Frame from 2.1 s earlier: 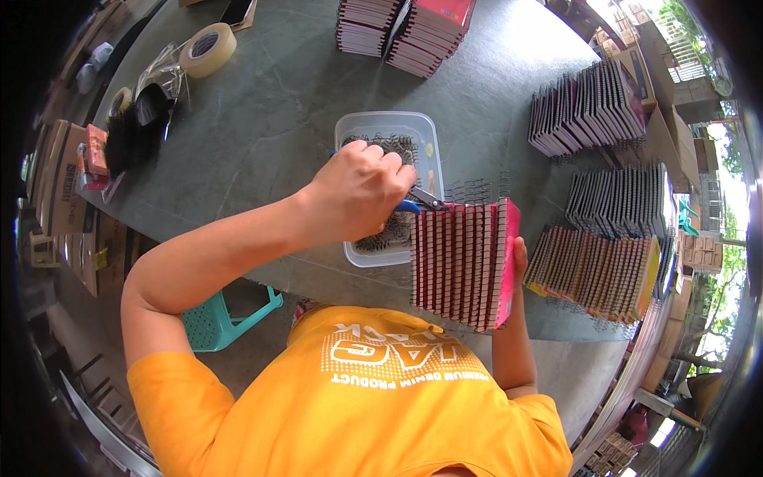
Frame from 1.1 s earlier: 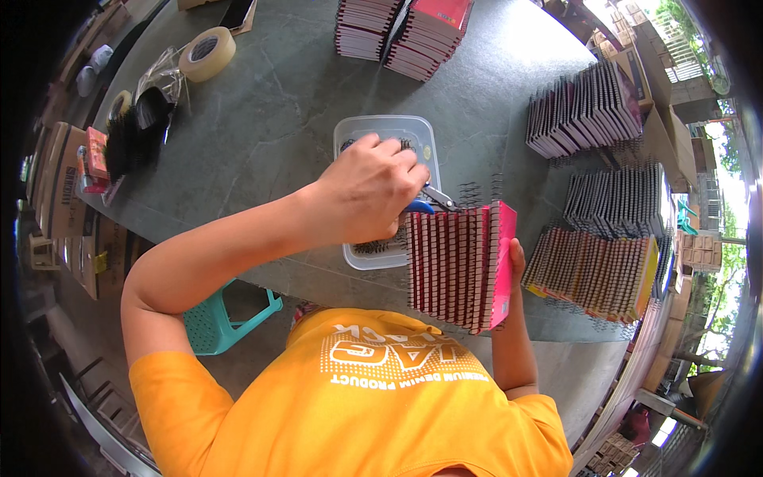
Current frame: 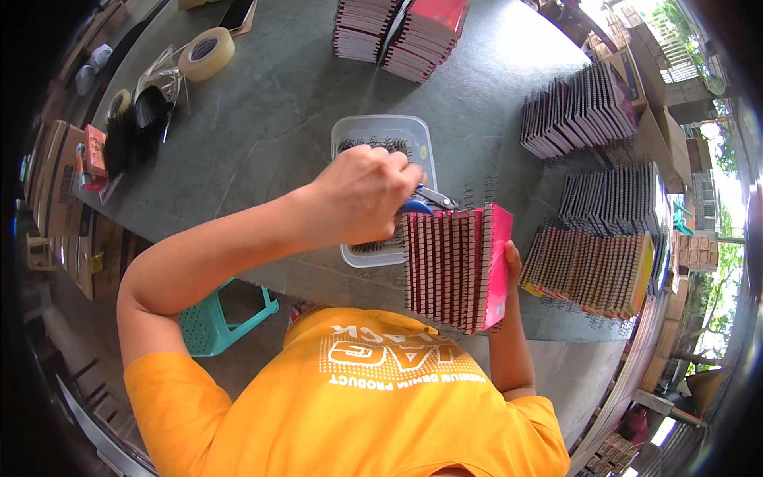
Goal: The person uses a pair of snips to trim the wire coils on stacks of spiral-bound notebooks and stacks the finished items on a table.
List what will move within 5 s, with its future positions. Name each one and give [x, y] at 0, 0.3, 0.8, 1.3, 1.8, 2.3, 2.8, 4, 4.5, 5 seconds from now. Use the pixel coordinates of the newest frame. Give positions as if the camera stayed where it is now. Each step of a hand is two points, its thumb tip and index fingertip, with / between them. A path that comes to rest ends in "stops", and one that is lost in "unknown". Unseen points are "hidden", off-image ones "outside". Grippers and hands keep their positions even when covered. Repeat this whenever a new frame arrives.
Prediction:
blue-handled snips: [423, 199] [430, 198] [420, 205] [407, 204] [419, 206] [407, 208] [417, 196] [423, 195] [422, 191] [399, 245]
stack of pink spiral notebooks: [457, 267] [456, 266] [453, 267] [449, 270] [446, 275] [441, 275] [447, 277] [449, 275] [456, 275] [486, 274]
left hand: [382, 212]/[405, 182] [390, 209]/[421, 169] [390, 208]/[402, 189] [376, 212]/[392, 188] [390, 215]/[396, 195] [378, 216]/[385, 194] [422, 238]/[421, 208] [428, 230]/[436, 200] [420, 224]/[436, 197] [410, 236]/[413, 253]
right hand: [507, 243]/[468, 233] [505, 243]/[468, 234] [502, 243]/[466, 235] [500, 244]/[460, 238] [497, 246]/[452, 238] [488, 247]/[444, 243] [499, 248]/[452, 242] [501, 247]/[458, 240] [508, 248]/[467, 236] [513, 256]/[478, 239]

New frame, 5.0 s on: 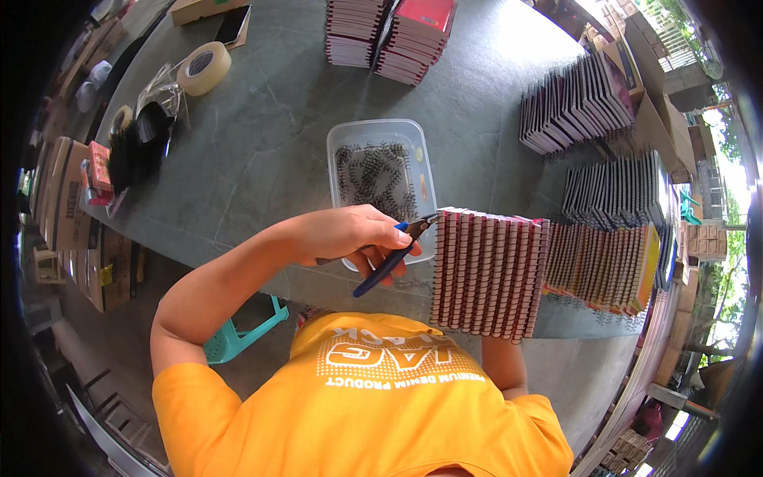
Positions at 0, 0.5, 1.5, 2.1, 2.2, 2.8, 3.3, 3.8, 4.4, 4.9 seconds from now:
blue-handled snips: [396, 248] [399, 219] [415, 224] [400, 253] [398, 253] [399, 252] [399, 256] [401, 255] [412, 257] [420, 259]
stack of pink spiral notebooks: [488, 273] [483, 275] [475, 271] hidden hidden hidden hidden [461, 263] stops
left hand: [405, 239]/[411, 255] [408, 230]/[395, 246] [424, 230]/[401, 239] [419, 220]/[408, 261] [424, 225]/[404, 247] [427, 222]/[415, 262] [421, 221]/[407, 250] [422, 223]/[410, 267] [427, 220]/[421, 263] [441, 223]/[423, 272]
right hand: [515, 255]/[478, 238] [518, 262]/[486, 242] [520, 261]/[493, 238] unknown

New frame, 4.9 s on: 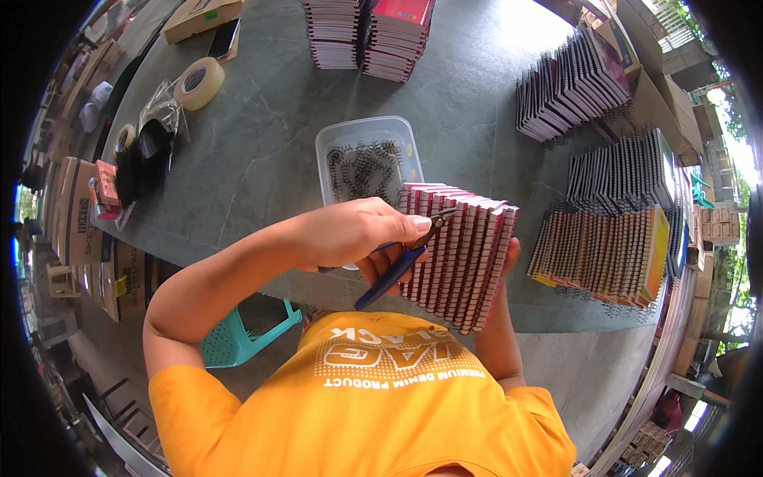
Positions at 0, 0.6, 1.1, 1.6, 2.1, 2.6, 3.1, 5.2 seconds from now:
blue-handled snips: [403, 254] [406, 253] [419, 258] [472, 273] [501, 312] [473, 339] [465, 258] [459, 247]
stack of pink spiral notebooks: [458, 255] [457, 253] [461, 264] [466, 299] [474, 331] [468, 348] [471, 365] [490, 308]
left hand: [422, 216]/[409, 267] [425, 217]/[413, 266] [452, 240]/[424, 260] [479, 282]/[453, 282] [500, 328]/[465, 319] [507, 337]/[468, 341] [463, 280]/[467, 254] [505, 252]/[507, 280]
right hand: [520, 241]/[482, 218] [519, 243]/[480, 219] [521, 255]/[480, 231] [520, 299]/[486, 270] [519, 343]/[496, 308] [507, 356]/[486, 325] [503, 377]/[484, 350] [446, 326]/[519, 318]

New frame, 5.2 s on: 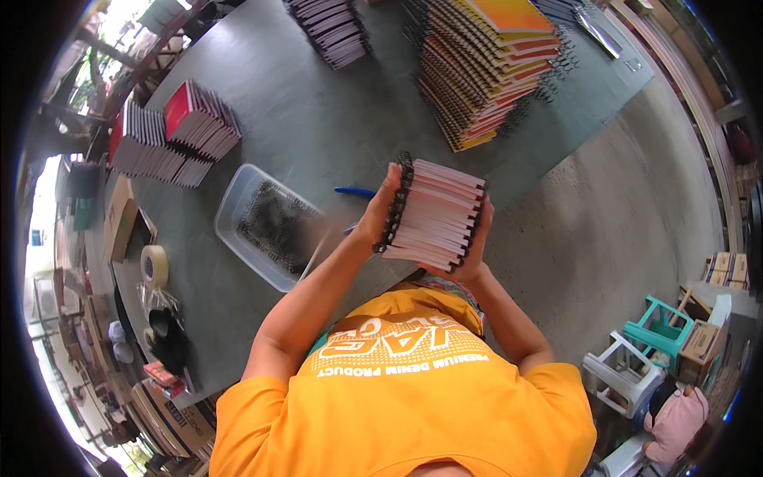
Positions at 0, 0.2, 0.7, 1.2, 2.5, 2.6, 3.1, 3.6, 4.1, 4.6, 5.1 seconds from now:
blue-handled snips: [356, 198] [356, 198] [356, 198] [379, 218] [271, 248] [260, 243] [264, 250] [265, 246] [263, 244] [256, 242] [252, 237]
stack of pink spiral notebooks: [433, 216] [442, 223] [451, 211] [476, 249] [376, 223] [371, 221] [359, 227] [352, 231] stops
left hand: [384, 164]/[427, 179] [401, 165]/[431, 180] [423, 158]/[447, 178] [366, 237]/[371, 198] [268, 272]/[258, 251] [261, 267]/[249, 243] [264, 276]/[255, 254] [265, 279]/[256, 252] [261, 274]/[250, 245] [255, 265]/[241, 234] [251, 260]/[239, 230]
right hand: [415, 265]/[476, 195] [427, 271]/[489, 197] [454, 249]/[459, 201] [495, 258]/[444, 240] [395, 164]/[359, 187] [388, 163]/[355, 188] [373, 165]/[343, 193] [361, 169]/[335, 201] [359, 169]/[334, 199] [356, 172]/[335, 198] [353, 173]/[335, 198]

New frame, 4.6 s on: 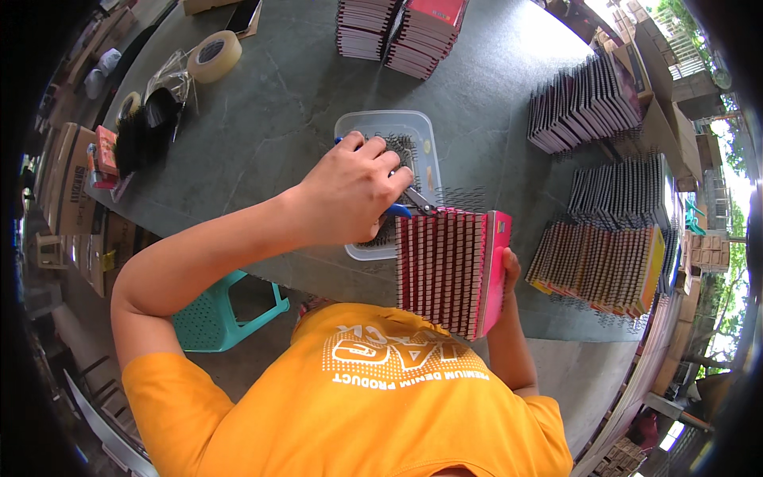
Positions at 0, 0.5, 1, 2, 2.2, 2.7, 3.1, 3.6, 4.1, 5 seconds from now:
blue-handled snips: [404, 204] [407, 198] [408, 196] [400, 194] [409, 192] [380, 195] [418, 185] [390, 180] [388, 179] [392, 214]
stack of pink spiral notebooks: [452, 271] [451, 270] [449, 269] [447, 268] [448, 266] [447, 268] [446, 271] [450, 271] [459, 269] [476, 268]
left hand: [365, 208]/[394, 177] [369, 202]/[398, 173] [373, 201]/[400, 170] [369, 208]/[393, 178] [381, 198]/[407, 169] [378, 225]/[384, 194] [423, 222]/[426, 205] [387, 209]/[385, 195] [389, 210]/[391, 190] [390, 236]/[392, 227]
right hand: [507, 250]/[466, 236] [504, 248]/[466, 236] [503, 249]/[462, 237] [501, 246]/[460, 236] [501, 246]/[460, 235] [501, 247]/[458, 236] [501, 249]/[456, 238] [504, 250]/[460, 239] [512, 253]/[470, 239] [531, 262]/[495, 237]

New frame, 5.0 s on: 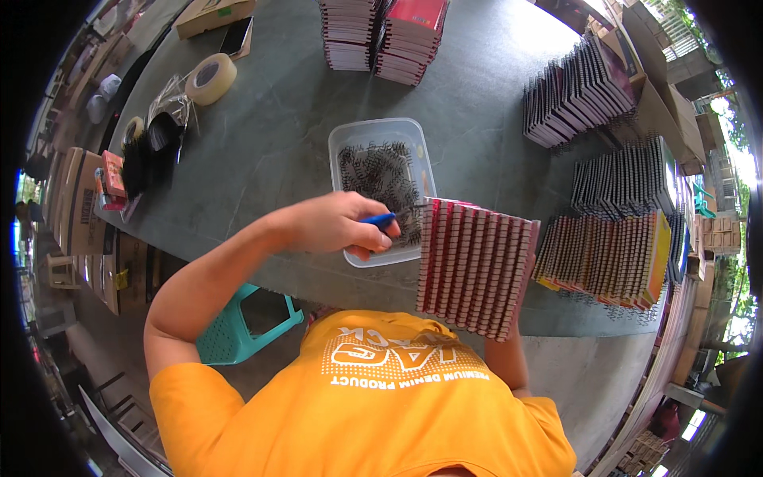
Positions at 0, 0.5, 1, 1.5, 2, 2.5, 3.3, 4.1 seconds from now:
blue-handled snips: [384, 221] [391, 245] [391, 248] [399, 247] [399, 243] [402, 248] [413, 252] [436, 225]
stack of pink spiral notebooks: [476, 268] [485, 277] [473, 271] [469, 268] [466, 265] [462, 264] stops
left hand: [383, 242]/[387, 233] [399, 246]/[405, 253] [414, 234]/[404, 262] [424, 238]/[399, 266] [424, 239]/[397, 256] [425, 236]/[401, 252] [442, 243]/[415, 268] [446, 250]/[420, 231]
right hand: [531, 260]/[492, 237] [532, 269]/[495, 241] [535, 272]/[506, 236] [529, 270]/[495, 234] [525, 264]/[486, 232] [520, 263]/[481, 235] [516, 258]/[474, 231] [515, 257]/[473, 233]

